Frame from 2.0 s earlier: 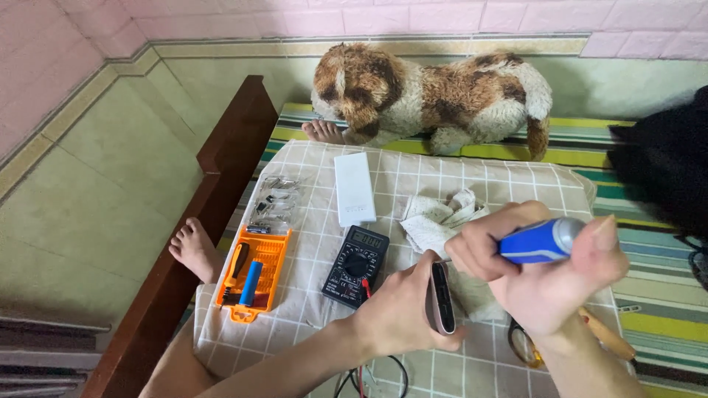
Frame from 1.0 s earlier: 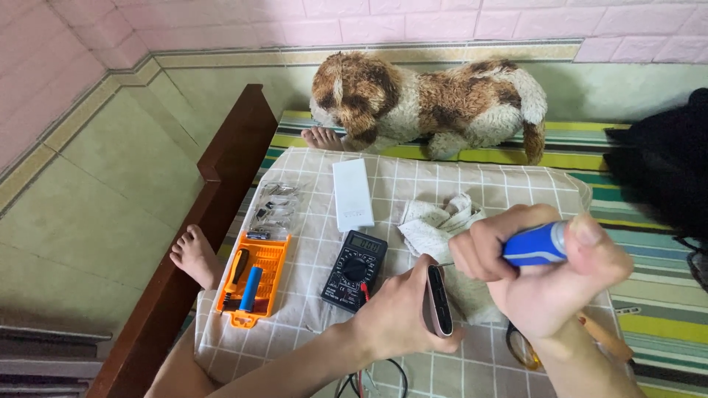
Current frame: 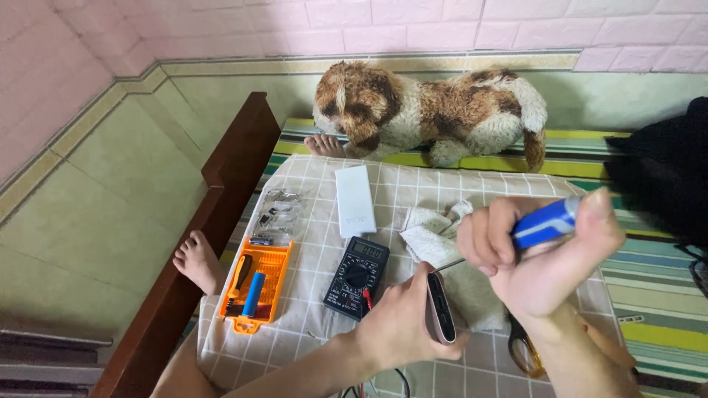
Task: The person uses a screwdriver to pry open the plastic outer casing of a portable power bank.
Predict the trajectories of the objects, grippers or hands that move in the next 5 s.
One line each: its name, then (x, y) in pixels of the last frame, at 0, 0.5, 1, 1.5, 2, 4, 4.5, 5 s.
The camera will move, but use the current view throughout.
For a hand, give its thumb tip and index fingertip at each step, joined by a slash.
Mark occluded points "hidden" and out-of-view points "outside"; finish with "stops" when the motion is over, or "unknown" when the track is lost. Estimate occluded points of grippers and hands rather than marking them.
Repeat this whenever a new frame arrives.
blue-handled screwdriver: (535, 228) (526, 228) (520, 243) (508, 245) (586, 271) hidden hidden (535, 285)
pink power bank with black end cap: (439, 308) (439, 306) (435, 305) (435, 307) (420, 288) (430, 310) (435, 307) (457, 288)
left hand: (460, 335)/(427, 283) (460, 330)/(425, 279) (453, 343)/(430, 280) (447, 353)/(446, 283) (427, 317)/(449, 261) (439, 316)/(442, 305) (438, 303)/(438, 300) (452, 295)/(465, 272)
right hand: (600, 202)/(522, 258) (583, 197)/(514, 263) (569, 221)/(500, 285) (530, 222)/(491, 275) (669, 268)/(560, 289) (559, 262)/(571, 287) unknown

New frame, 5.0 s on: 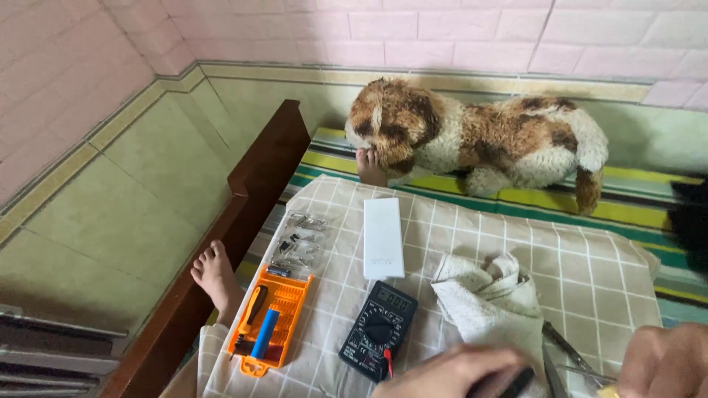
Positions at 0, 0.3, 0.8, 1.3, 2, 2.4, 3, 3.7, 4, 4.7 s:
blue-handled screwdriver: (597, 376) outside outside (702, 361) (639, 362) outside (650, 355) (643, 375) (693, 316) (679, 306)
pink power bank with black end cap: (509, 385) (488, 359) (489, 358) (490, 358) outside outside (501, 370) (503, 366) (489, 363) (482, 360)
left hand: (502, 396)/(519, 363) (512, 380)/(522, 333) (512, 375)/(526, 334) (515, 377)/(526, 334) outside/(542, 378) outside/(545, 373) (533, 388)/(502, 333) (518, 382)/(495, 331) (505, 377)/(486, 333) (498, 368)/(474, 324)
right hand: outside/(666, 396) (704, 363)/(692, 381) outside/(698, 381) outside/(675, 395) outside outside (705, 348)/(622, 389) outside outside/(674, 345) outside/(660, 335)

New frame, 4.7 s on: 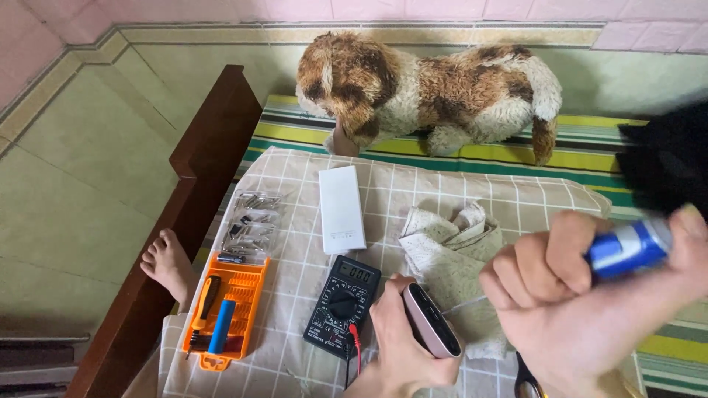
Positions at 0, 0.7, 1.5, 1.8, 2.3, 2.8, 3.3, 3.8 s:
blue-handled screwdriver: (611, 253) (600, 221) (606, 328) (606, 246) (590, 305) (581, 314) (566, 236) (637, 321)
pink power bank with black end cap: (430, 321) (430, 318) (435, 322) (429, 320) (433, 326) (438, 363) (443, 374) (431, 355)
left hand: (446, 327)/(421, 286) (446, 322)/(422, 285) (452, 324)/(426, 288) (443, 324)/(420, 284) (449, 327)/(424, 291) (471, 366)/(424, 314) (467, 370)/(433, 326) (447, 347)/(420, 312)
right hand: (688, 217)/(592, 286) (669, 180)/(590, 253) (706, 301)/(582, 351) (697, 218)/(586, 290) (678, 279)/(574, 331) (639, 276)/(564, 346) (619, 190)/(570, 279) (635, 326)/(604, 356)

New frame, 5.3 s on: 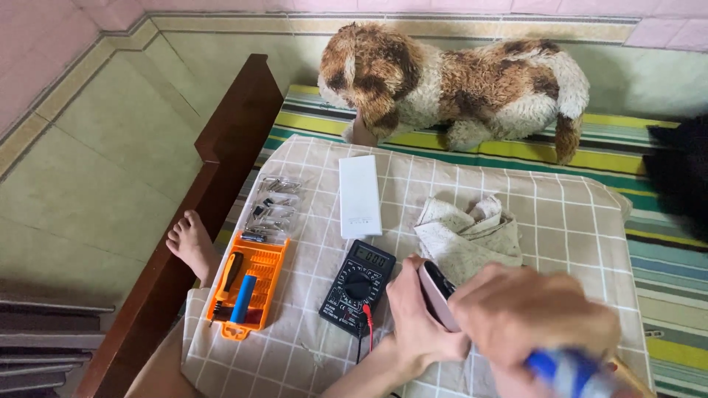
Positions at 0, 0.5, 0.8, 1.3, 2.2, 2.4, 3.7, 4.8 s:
blue-handled screwdriver: (555, 369) (622, 268) (646, 277) (520, 245) outside outside (590, 362) (643, 327)
pink power bank with black end cap: (438, 295) (443, 310) (460, 326) (480, 377) (458, 344) (460, 345) (447, 301) (455, 312)
left hand: (476, 311)/(434, 272) (462, 312)/(435, 271) (478, 335)/(448, 285) (491, 375)/(468, 334) (480, 336)/(450, 305) (482, 349)/(451, 305) (484, 317)/(442, 267) (478, 314)/(444, 271)
right hand: (568, 365)/(527, 377) outside/(592, 309) outside/(621, 312) (560, 192)/(511, 275) outside/(677, 352) outside/(671, 381) outside/(548, 372) outside/(613, 353)

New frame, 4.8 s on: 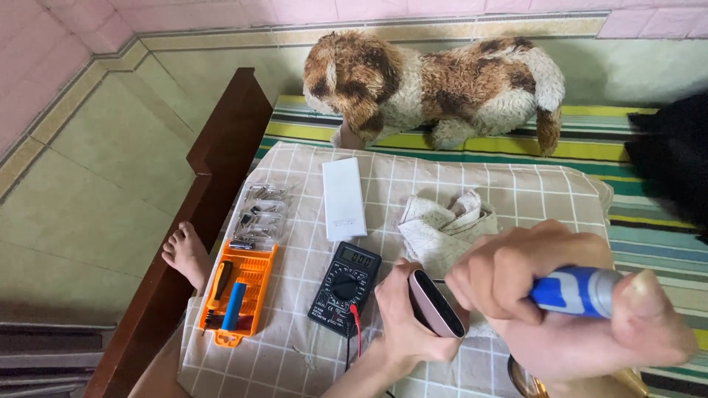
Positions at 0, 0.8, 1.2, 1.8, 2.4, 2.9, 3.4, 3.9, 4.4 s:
blue-handled screwdriver: (558, 291) (539, 289) (518, 292) (574, 217) (549, 236) (577, 213) (539, 216) (503, 169) (512, 195)
pink power bank with black end cap: (436, 304) (437, 299) (436, 297) (443, 302) (434, 300) (441, 300) (441, 304) (451, 310) (441, 360)
left hand: (458, 305)/(424, 266) (463, 305)/(429, 272) (463, 305)/(430, 268) (465, 313)/(432, 267) (462, 310)/(425, 271) (458, 308)/(429, 270) (465, 317)/(431, 277) (465, 322)/(438, 278) (467, 352)/(443, 313)
right hand: (625, 285)/(548, 320) (579, 294)/(526, 320) (566, 287)/(499, 319) (642, 181)/(558, 256) (617, 210)/(544, 267) (643, 182)/(560, 256) (603, 185)/(535, 245) (541, 123)/(507, 206) (539, 107)/(498, 171)

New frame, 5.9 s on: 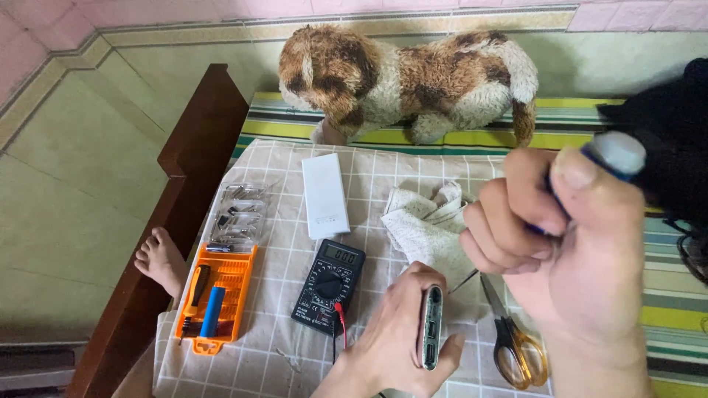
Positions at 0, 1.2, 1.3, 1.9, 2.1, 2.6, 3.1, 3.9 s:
blue-handled screwdriver: (560, 205) (521, 233) (524, 235) (499, 290) (480, 285) (527, 185) (513, 323) (539, 286)
pink power bank with black end cap: (429, 327) (433, 327) (433, 326) (430, 312) (436, 317) (410, 312) (433, 328) (437, 329)
left hand: (454, 340)/(443, 295) (455, 331)/(435, 300) (455, 328)/(435, 298) (457, 314)/(427, 285) (461, 308)/(430, 288) (429, 312)/(412, 285) (450, 323)/(426, 300) (455, 330)/(433, 299)
right hand: (563, 167)/(559, 230) (558, 183)/(528, 266) (559, 188)/(528, 268) (521, 284)/(498, 332) (497, 299)/(492, 325) (566, 140)/(526, 216) (547, 328)/(509, 361) (583, 268)/(544, 326)

